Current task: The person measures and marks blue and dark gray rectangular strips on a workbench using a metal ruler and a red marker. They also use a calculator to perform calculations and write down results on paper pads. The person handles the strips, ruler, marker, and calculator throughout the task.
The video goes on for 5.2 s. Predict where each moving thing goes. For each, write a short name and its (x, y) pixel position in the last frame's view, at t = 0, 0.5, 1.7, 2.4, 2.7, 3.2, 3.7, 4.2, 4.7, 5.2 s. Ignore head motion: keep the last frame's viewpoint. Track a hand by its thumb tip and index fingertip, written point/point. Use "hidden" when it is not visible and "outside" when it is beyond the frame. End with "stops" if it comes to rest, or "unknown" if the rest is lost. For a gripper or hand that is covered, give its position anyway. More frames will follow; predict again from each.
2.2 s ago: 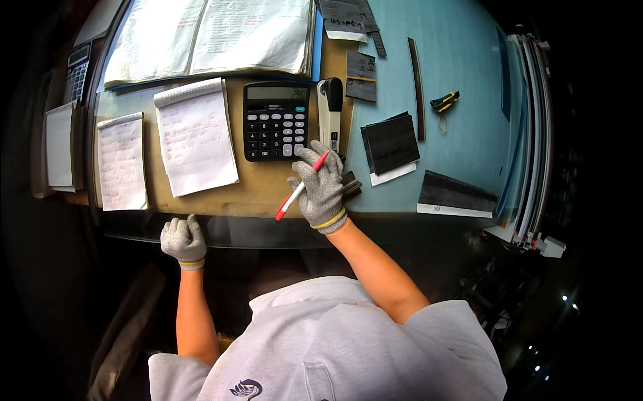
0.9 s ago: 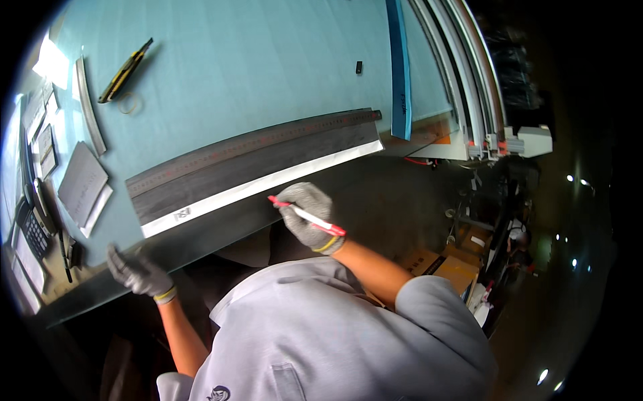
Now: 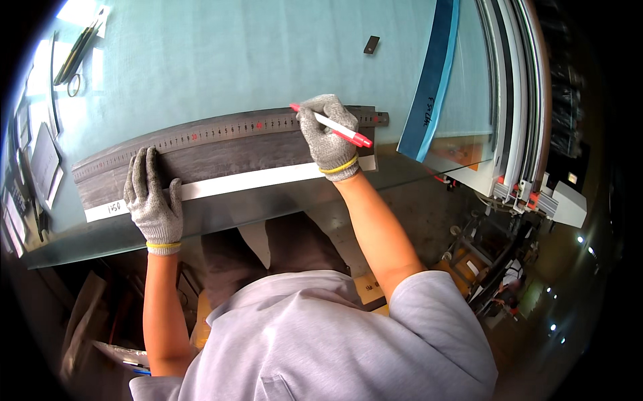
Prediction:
red and white marker pen: (331, 124) (328, 130) (321, 129) (322, 118) (334, 115) (341, 122) (334, 128) (337, 183) (402, 131) (397, 131)
long steel ruler: (221, 131) (221, 131) (221, 131) (221, 131) (221, 131) (221, 131) (221, 131) (221, 131) (237, 126) (224, 135)
left hand: (173, 176)/(150, 149) (170, 178)/(150, 150) (170, 177)/(150, 150) (179, 178)/(154, 147) (72, 192)/(49, 187) (38, 204)/(34, 195) (40, 203)/(29, 197) (225, 172)/(220, 139) (208, 165)/(187, 137) (197, 167)/(178, 139)
right hand: (300, 108)/(306, 109) (297, 114)/(302, 115) (289, 117)/(296, 115) (307, 106)/(307, 92) (322, 104)/(325, 94) (333, 111)/(336, 100) (330, 108)/(331, 99) (317, 163)/(328, 144) (380, 112)/(382, 108) (375, 113)/(376, 109)

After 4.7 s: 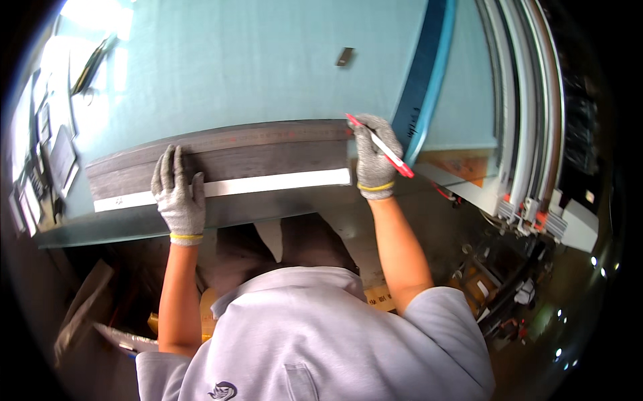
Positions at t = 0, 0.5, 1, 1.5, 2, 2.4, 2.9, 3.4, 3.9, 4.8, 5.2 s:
red and white marker pen: (379, 144) (377, 144) (377, 143) (371, 144) (373, 140) (363, 180) (338, 207) (262, 187) (298, 166) (290, 161) (284, 157)
long steel ruler: (226, 138) (216, 146) (230, 148) (228, 147) (226, 146) (220, 156) (216, 141) (190, 114) (207, 148) stops
left hand: (196, 172)/(178, 147) (188, 173)/(171, 149) (183, 173)/(169, 149) unknown
right hand: (356, 126)/(358, 121) (355, 127)/(356, 122) (351, 127)/(355, 128) (345, 127)/(351, 129) (357, 123)/(360, 113) (345, 184)/(351, 166) (327, 207)/(336, 189) (267, 186)/(252, 165) (294, 165)/(279, 146) (287, 162)/(273, 143) (283, 159)/(271, 138)

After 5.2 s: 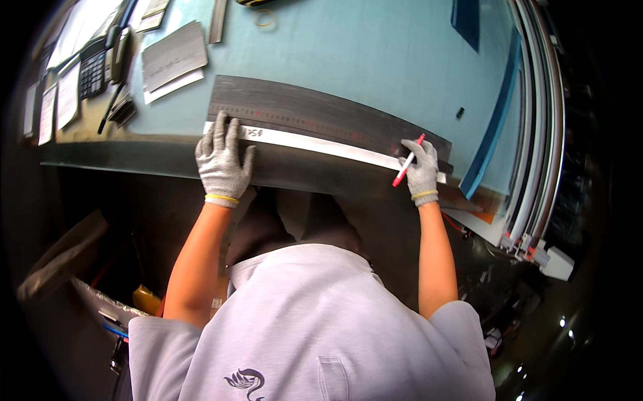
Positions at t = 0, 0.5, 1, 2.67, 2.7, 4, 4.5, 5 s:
red and white marker pen: (408, 160) (409, 160) (420, 164) (306, 150) (306, 151) (376, 167) stops
long steel ruler: (323, 128) (323, 129) (344, 134) (329, 138) stops
left hand: (248, 147)/(234, 118) (236, 150)/(234, 119) (250, 156)/(242, 124) (237, 154)/(234, 122) unknown
right hand: (402, 162)/(406, 144) (405, 158)/(407, 144) (416, 163)/(418, 149) (286, 134)/(290, 130) (286, 133)/(290, 131) (357, 147)/(361, 147) stops

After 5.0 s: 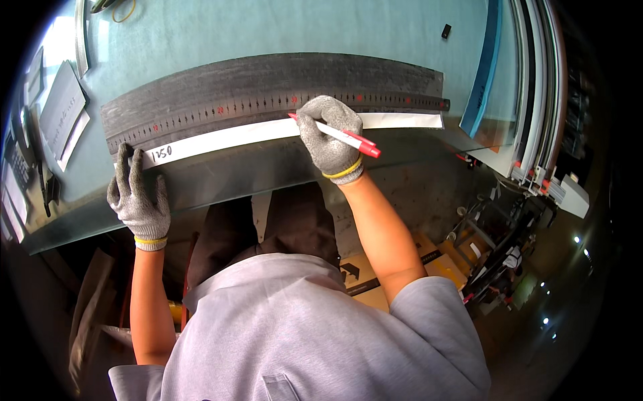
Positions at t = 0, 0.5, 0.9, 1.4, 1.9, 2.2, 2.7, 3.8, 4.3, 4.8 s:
red and white marker pen: (335, 134) (373, 185) (421, 136) (412, 131) (410, 131) (425, 132) (460, 131) (458, 131) (453, 122) (420, 165)
long steel ruler: (274, 102) (274, 102) (274, 102) (274, 102) (274, 102) (274, 102) (274, 102) (274, 102) (288, 102) (272, 77)
left hand: (154, 176)/(136, 148) (150, 173)/(125, 149) (323, 151)/(320, 108) stops
right hand: (300, 113)/(308, 117) (344, 163)/(348, 166) (386, 113)/(396, 111) (376, 113)/(386, 111) (374, 113)/(385, 112) (393, 113)/(401, 114) (434, 114)/(438, 114) (431, 113)/(437, 114) (428, 106)/(437, 94) (403, 157)/(411, 140)

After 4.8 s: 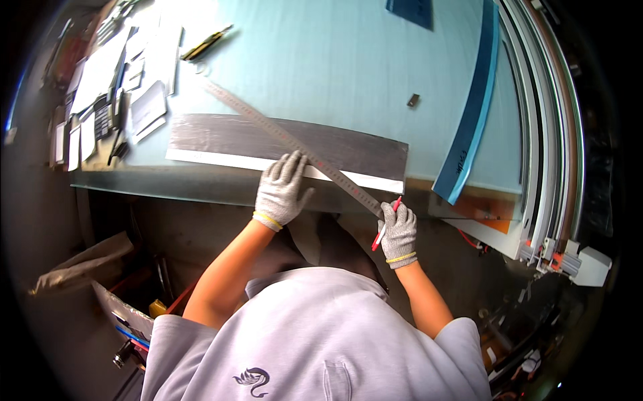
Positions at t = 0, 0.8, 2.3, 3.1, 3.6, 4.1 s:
red and white marker pen: (387, 224) (389, 271) (186, 123) stops
long steel ruler: (291, 142) (280, 181) (148, 89) (147, 90) stops
yellow and black utility knife: (205, 44) (205, 44) (205, 44) (221, 41) (254, 53) (423, 170)
left hand: (307, 189)/(304, 156) (222, 159)/(216, 151) (161, 166)/(148, 152) (156, 170)/(144, 160) (155, 169)/(144, 159) (179, 77)/(172, 71)
right hand: (381, 220)/(385, 202) (397, 240)/(403, 240) (194, 86)/(199, 75) (218, 43)/(238, 32) (259, 56)/(267, 51) (422, 174)/(426, 168)

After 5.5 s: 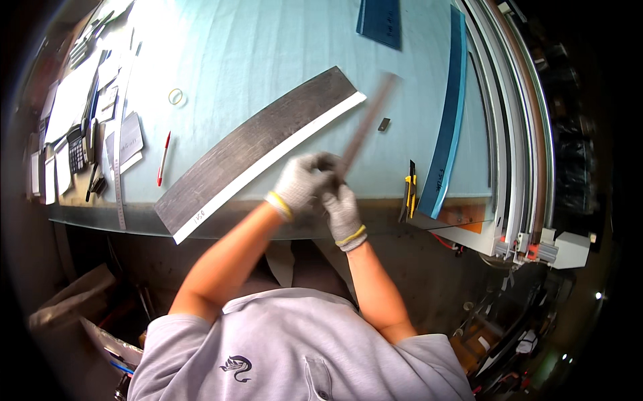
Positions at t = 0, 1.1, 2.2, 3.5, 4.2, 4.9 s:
long dark gray strip with white edge: (253, 148) (247, 168) (236, 178) (231, 153) (232, 138) (232, 136)
short brownish metal bar: (364, 130) (339, 148) (339, 137) (344, 125) (340, 116) (344, 117)
left hand: (332, 170)/(336, 160) (301, 141)/(302, 130) (311, 140)/(308, 127) (296, 113)/(295, 103) (295, 98)/(292, 91) (298, 96)/(293, 90)
right hand: (322, 186)/(323, 172) (344, 190)/(358, 173) (346, 177)/(359, 160) (341, 164)/(359, 151) (340, 158)/(358, 142) (342, 159)/(360, 144)

